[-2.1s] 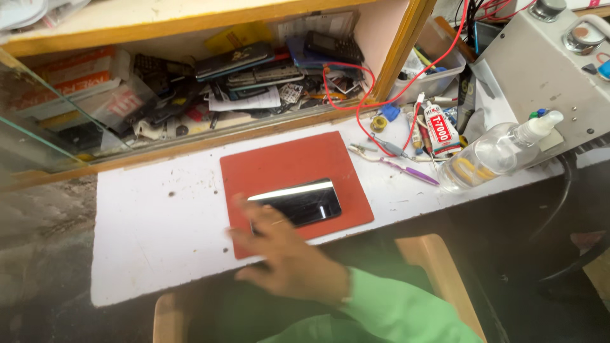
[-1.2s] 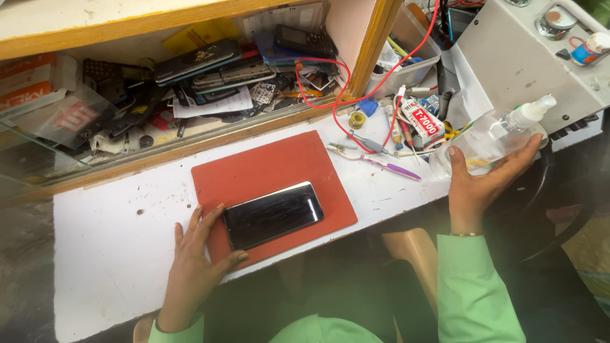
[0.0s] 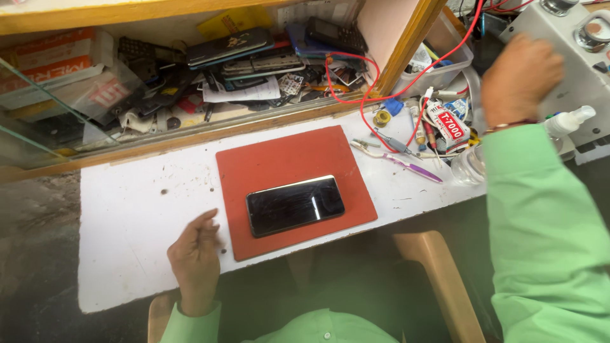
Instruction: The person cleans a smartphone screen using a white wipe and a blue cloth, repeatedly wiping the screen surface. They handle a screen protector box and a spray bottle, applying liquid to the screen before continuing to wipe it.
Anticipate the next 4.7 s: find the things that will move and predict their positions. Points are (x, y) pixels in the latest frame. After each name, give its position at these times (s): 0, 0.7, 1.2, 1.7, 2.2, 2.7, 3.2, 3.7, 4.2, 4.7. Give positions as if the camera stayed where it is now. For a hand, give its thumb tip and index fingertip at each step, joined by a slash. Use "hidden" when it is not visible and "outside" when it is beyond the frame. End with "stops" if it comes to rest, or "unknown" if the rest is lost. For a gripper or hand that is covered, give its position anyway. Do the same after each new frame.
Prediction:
black and yellow 6D screen protector: hidden (554, 182) (549, 216) (332, 247) (328, 218) (311, 203) (310, 202) (303, 199) (295, 198) (294, 197)
left hand: (209, 224)/(213, 217) (321, 217)/(269, 179) (377, 229)/(362, 184) (302, 240)/(311, 211) (300, 223)/(300, 196) (281, 238)/(261, 183) (276, 207)/(274, 186) (263, 206)/(260, 194) (251, 208)/(248, 191) (250, 207)/(249, 192)
right hand: (517, 50)/(521, 48) (574, 244)/(566, 241) (552, 252)/(556, 235) (367, 264)/(368, 260) (363, 247)/(361, 212) (347, 223)/(333, 191) (342, 222)/(329, 188) (364, 191)/(363, 169) (354, 197)/(348, 190) (353, 195)/(349, 191)

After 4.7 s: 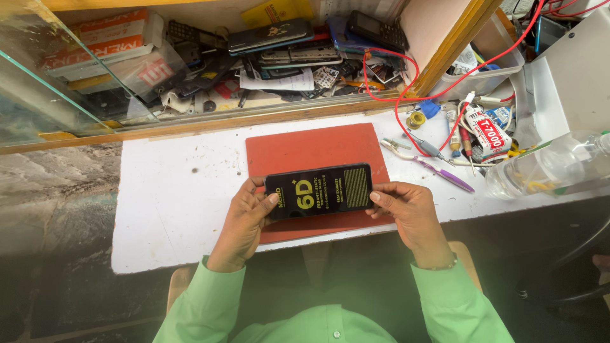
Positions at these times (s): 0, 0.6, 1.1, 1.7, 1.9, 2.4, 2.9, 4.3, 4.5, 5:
black and yellow 6D screen protector: (318, 191) (315, 192) (316, 197) (318, 198) (319, 199) (324, 199) (327, 140) (264, 96) stops
left hand: (275, 195)/(275, 180) (274, 195)/(270, 180) (276, 196)/(276, 183) (289, 230)/(274, 179) (290, 232)/(273, 179) (283, 249)/(267, 185) (282, 218)/(269, 181) (261, 204)/(252, 182) (290, 244)/(265, 196) (209, 224)/(213, 215)
right hand: (378, 196)/(373, 190) (359, 218)/(359, 165) (357, 222)/(354, 173) (358, 222)/(351, 174) (358, 221)/(349, 174) (370, 218)/(365, 180) (358, 173)/(366, 136) (303, 128)/(300, 100) (288, 212)/(279, 174) (303, 313)/(299, 301)

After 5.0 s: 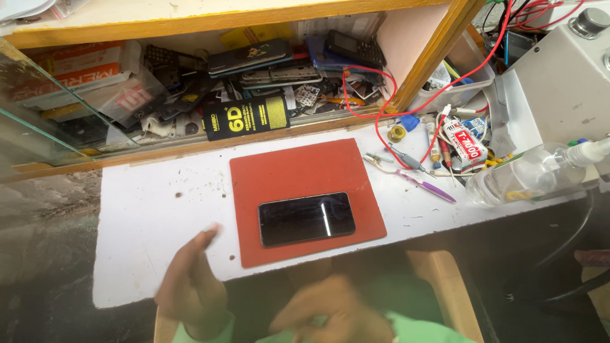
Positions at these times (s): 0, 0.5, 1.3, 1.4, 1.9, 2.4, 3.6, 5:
small blue cloth: (409, 122) (405, 118) (429, 130) (435, 141) (409, 176) (379, 189) (368, 181) (375, 181)
left hand: (195, 249)/(200, 239) (282, 252)/(265, 204) (278, 253)/(264, 203) (277, 249)/(263, 202) (320, 233)/(318, 214) (372, 188)/(366, 188) (342, 188)/(353, 176) (372, 202)/(354, 167)
right hand: (295, 332)/(291, 320) (398, 119)/(405, 116) (440, 129)/(436, 125) (452, 141)/(441, 135) (414, 176)/(406, 164) (388, 190)/(394, 174) (382, 188)/(389, 181) (373, 194)/(380, 178)

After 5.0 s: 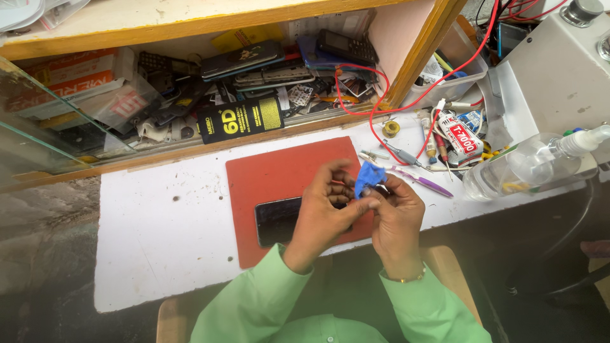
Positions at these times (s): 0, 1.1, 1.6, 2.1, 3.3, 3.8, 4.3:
small blue cloth: (369, 178) (353, 191) (353, 193) (356, 189) (358, 195) (354, 195) (351, 201)
left hand: (368, 199)/(349, 166) (340, 187)/(333, 168) (338, 194)/(331, 177) (345, 196)/(343, 193) (349, 199)/(349, 185) (351, 203)/(349, 183) (353, 201)/(349, 197)
right hand: (370, 192)/(376, 175) (377, 203)/(370, 197) (366, 195)/(367, 178) (367, 192)/(377, 176) (366, 192)/(367, 186) (359, 203)/(356, 188) (382, 200)/(376, 191)

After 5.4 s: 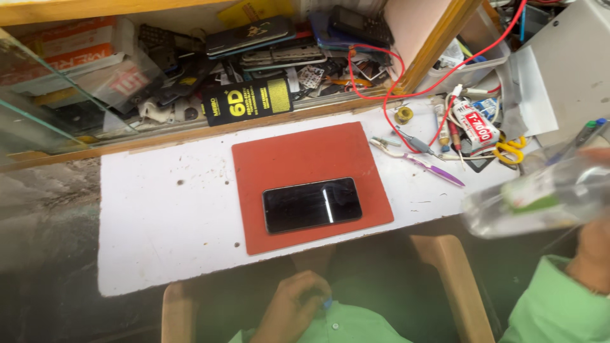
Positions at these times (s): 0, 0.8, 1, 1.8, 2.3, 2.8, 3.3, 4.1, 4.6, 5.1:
clear spray bottle: (543, 198) (342, 282) (346, 283) (326, 278) (137, 192) (138, 184) (148, 183) stops
small blue cloth: (328, 305) hidden hidden hidden hidden (120, 210) (249, 218) (259, 196) stops
white wipe: hidden hidden hidden hidden (514, 112) (490, 124) (346, 205) (309, 208) (331, 208) (345, 198)
left hand: (322, 301)/(323, 294) (354, 316)/(348, 273) (365, 312)/(358, 275) (343, 319)/(330, 260) (186, 208)/(149, 186) (175, 211)/(126, 196) (261, 231)/(251, 206) (280, 240)/(267, 189) (282, 244)/(267, 194) (281, 245)/(268, 195)
right hand: (586, 168)/(607, 152) (316, 239)/(323, 202) (316, 234)/(318, 201) (464, 162)/(468, 156) (509, 116)/(516, 107) (513, 138)/(513, 119) (362, 197)/(351, 188) (321, 207)/(317, 198) (341, 213)/(331, 203) (344, 204)/(336, 195)

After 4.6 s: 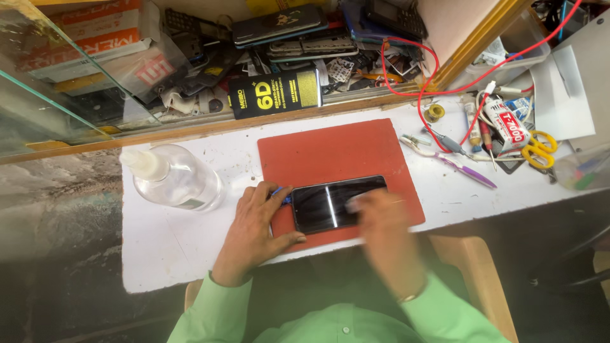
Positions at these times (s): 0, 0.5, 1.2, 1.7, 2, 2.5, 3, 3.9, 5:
white wipe: (354, 205) (368, 195) (307, 196) (303, 222) (292, 196) (305, 222) (302, 221) (373, 183) (365, 198)
left hand: (302, 241)/(288, 190) (301, 241)/(288, 190) (301, 239)/(288, 188) (288, 231)/(288, 188) (284, 228)/(286, 188) (290, 232)/(287, 186) (296, 236)/(286, 186) stops
right hand: (363, 210)/(353, 200) (367, 201)/(358, 192) (319, 206)/(313, 195) (312, 235)/(299, 227) (300, 216)/(288, 209) (318, 227)/(310, 216) (319, 226)/(312, 217) (363, 198)/(355, 189) (363, 207)/(355, 194)

